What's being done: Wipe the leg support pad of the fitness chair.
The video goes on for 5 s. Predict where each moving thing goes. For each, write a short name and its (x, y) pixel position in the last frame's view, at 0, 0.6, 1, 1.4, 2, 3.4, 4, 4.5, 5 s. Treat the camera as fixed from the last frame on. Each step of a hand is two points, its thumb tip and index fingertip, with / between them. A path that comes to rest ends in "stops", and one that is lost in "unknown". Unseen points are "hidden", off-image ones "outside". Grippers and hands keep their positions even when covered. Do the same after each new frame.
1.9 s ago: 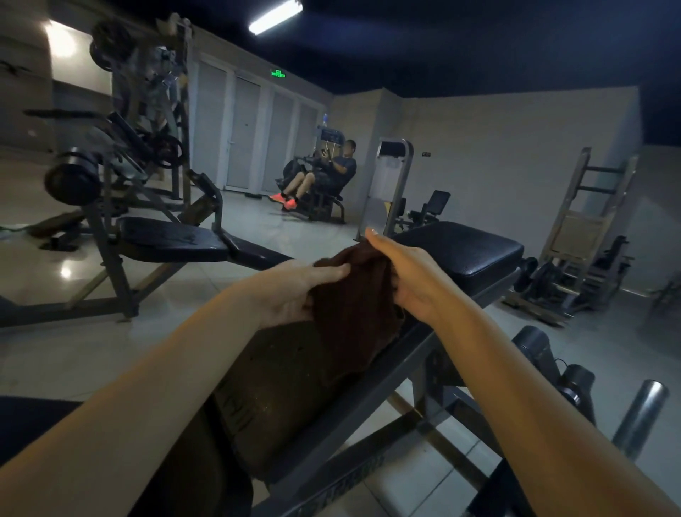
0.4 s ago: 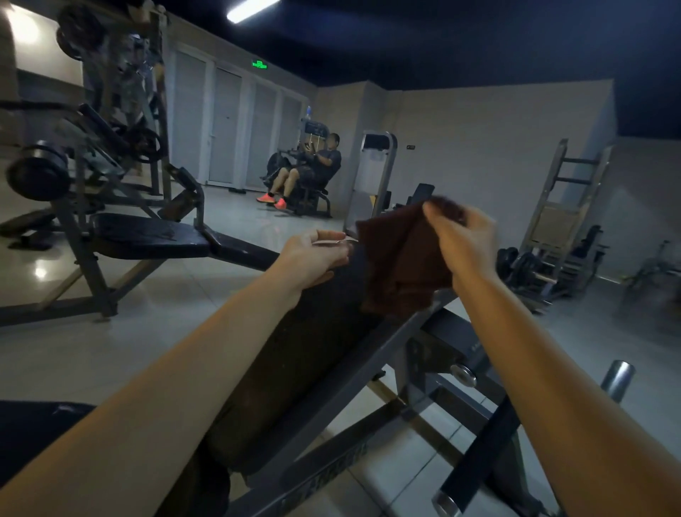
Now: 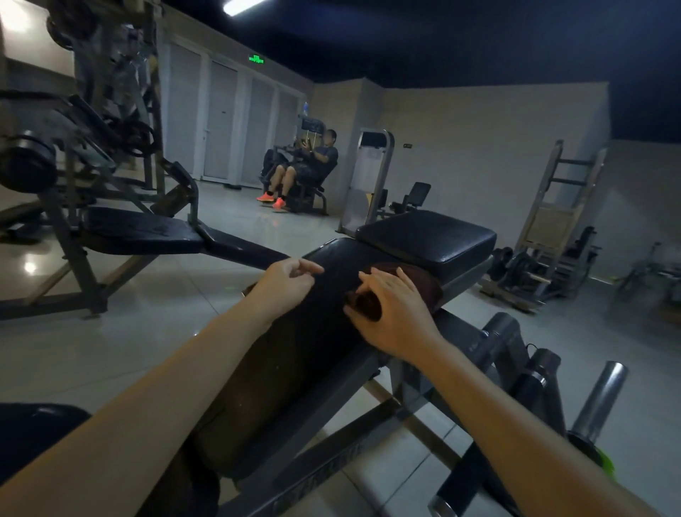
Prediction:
dark brown cleaning cloth: (396, 286) (341, 321) (337, 332) (308, 369) (354, 309) (401, 275) (373, 324) (364, 323) (266, 420)
left hand: (309, 275)/(322, 266) (288, 303)/(306, 292) (275, 304)/(298, 295) (285, 318)/(302, 300) (287, 326)/(302, 303) (283, 334)/(302, 312) (283, 337)/(305, 315) (280, 335)/(302, 308) (276, 345)/(300, 317)
right hand: (343, 311)/(354, 297) (338, 315)/(338, 291) (347, 321)/(338, 306) (280, 373)/(284, 354) (362, 303)/(361, 295) (403, 282)/(410, 268) (358, 320)/(380, 301) (354, 327)/(377, 300) (233, 435)/(246, 395)

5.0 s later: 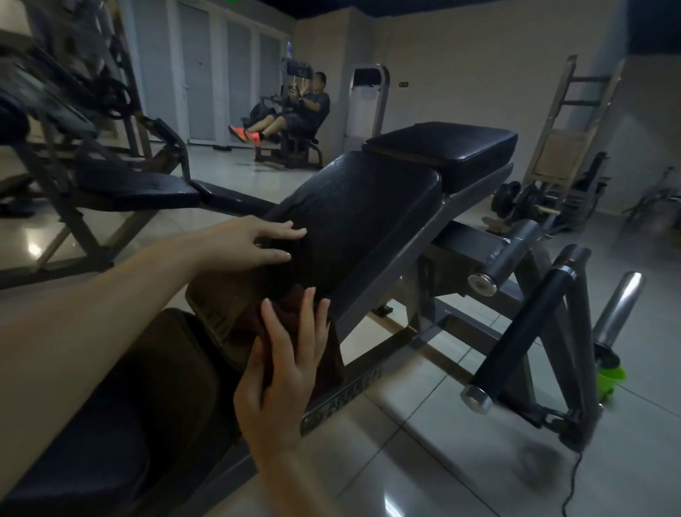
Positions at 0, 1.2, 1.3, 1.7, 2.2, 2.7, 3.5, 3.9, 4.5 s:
dark brown cleaning cloth: (289, 323) (281, 271) (285, 264) (396, 174) (314, 254) (452, 175) (431, 209) (430, 223) (422, 235)
left hand: (290, 257)/(312, 228) (267, 188)/(282, 203) (274, 194)/(289, 202) (287, 253)/(295, 219) (288, 253)/(298, 215) (358, 226)/(365, 193) (356, 229)/(366, 198) (357, 229)/(369, 199) (344, 248)/(365, 218)
right hand: (258, 340)/(265, 298) (256, 289)/(262, 251) (261, 280)/(267, 266) (389, 177)/(390, 165) (305, 264)/(307, 251) (447, 158)/(461, 147) (451, 159)/(454, 164) (437, 181)/(442, 186) (428, 193)/(435, 200)

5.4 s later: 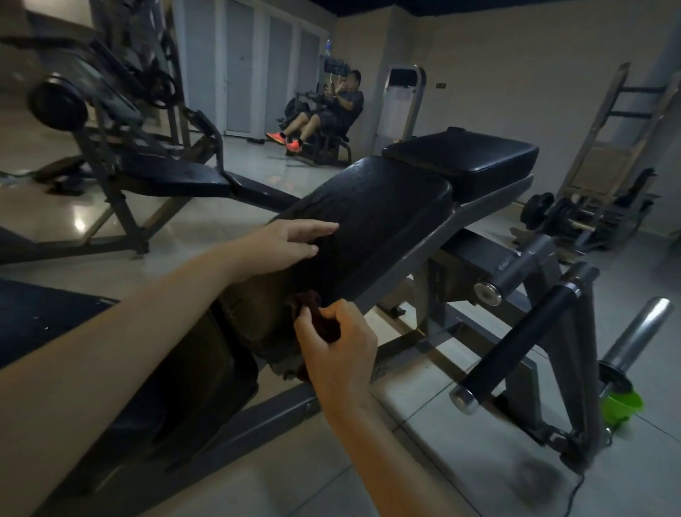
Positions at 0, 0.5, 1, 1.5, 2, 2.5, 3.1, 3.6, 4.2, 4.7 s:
dark brown cleaning cloth: (311, 318) (254, 370) (319, 299) (425, 172) (331, 208) (346, 189) (287, 205) (304, 195) (335, 170) (343, 169)
left hand: (317, 251)/(342, 225) (324, 272)/(342, 239) (302, 282)/(317, 251) (298, 265)/(306, 239) (311, 245)/(318, 217) (315, 248)/(313, 224) (312, 252)/(310, 225) (306, 257)/(306, 220) (302, 264)/(306, 227) (300, 264)/(304, 228)
right hand: (304, 310)/(311, 324) (242, 356)/(253, 357) (313, 294)/(325, 297) (422, 161)/(431, 155) (327, 195)/(336, 189) (347, 191)/(340, 181) (281, 202)/(281, 197) (302, 189)/(301, 188) (330, 170)/(329, 167) (343, 164)/(340, 162)

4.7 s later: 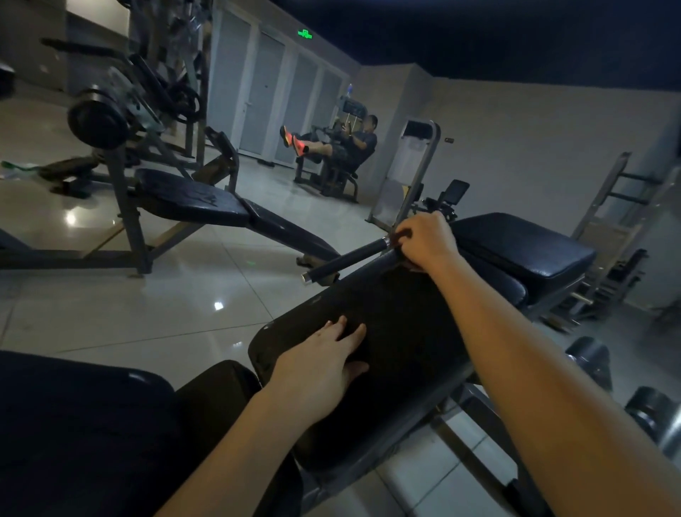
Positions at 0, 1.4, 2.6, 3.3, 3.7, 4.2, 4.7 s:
dark brown cleaning cloth: (399, 243) (413, 236) (355, 283) (347, 269) (417, 230) (360, 264) (282, 323)
left hand: (365, 359)/(369, 315) (362, 363)/(368, 321) (376, 336)/(376, 299) (374, 336)/(374, 299) (374, 333)/(375, 296) (344, 368)/(334, 328) (310, 392)/(258, 360)
right hand: (401, 239)/(397, 235) (420, 228)/(420, 223) (355, 275)/(352, 270) (346, 269)/(345, 259) (418, 227)/(420, 223) (359, 260)/(357, 255) (284, 320)/(282, 311)

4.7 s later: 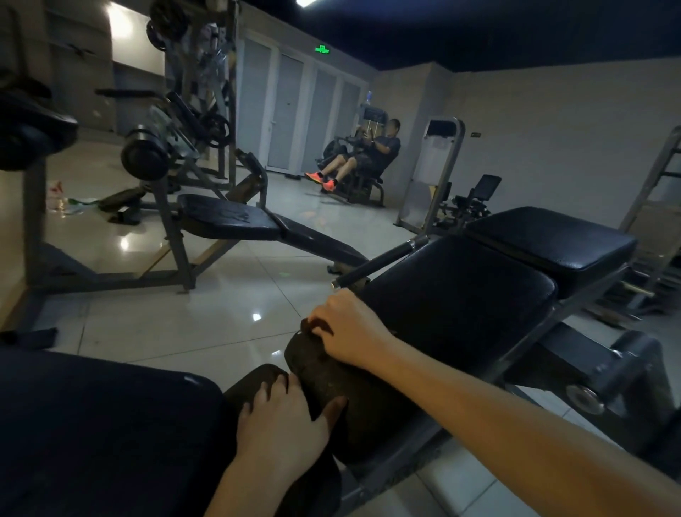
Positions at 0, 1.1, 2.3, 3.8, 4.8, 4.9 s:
dark brown cleaning cloth: (313, 328) (319, 341) (297, 321) (285, 331) (307, 324) (305, 313)
left hand: (341, 391)/(292, 363) (349, 384)/(335, 338) (311, 428)/(288, 407) (309, 415)/(276, 374) (296, 417)/(278, 378) (296, 415)/(278, 377)
right hand: (314, 325)/(311, 317) (315, 338)/(311, 328) (297, 318)/(301, 315) (282, 325)/(279, 317) (304, 318)/(304, 311) (305, 303)/(306, 297)

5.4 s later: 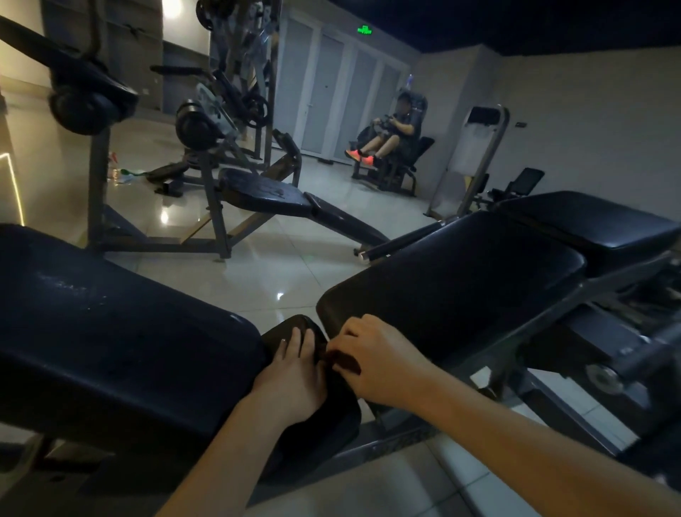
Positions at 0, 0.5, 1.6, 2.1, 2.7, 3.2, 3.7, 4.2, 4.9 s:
dark brown cleaning cloth: (335, 359) (483, 239) (539, 223) (484, 205) (412, 253) (342, 299) (479, 240) (517, 222) (400, 333)
left hand: (326, 359)/(310, 326) (324, 355)/(311, 323) (322, 353)/(308, 325) (354, 375)/(325, 329) (330, 329)/(311, 299) (309, 350)/(295, 317) (337, 342)/(325, 334) (393, 326)/(367, 300) (338, 324)/(341, 293)
right hand: (330, 363)/(318, 338) (492, 231)/(494, 224) (553, 214)/(554, 214) (489, 201)/(495, 201) (375, 246)/(385, 244) (340, 298)/(336, 291) (483, 237)/(473, 228) (523, 223)/(521, 217) (392, 333)/(382, 314)

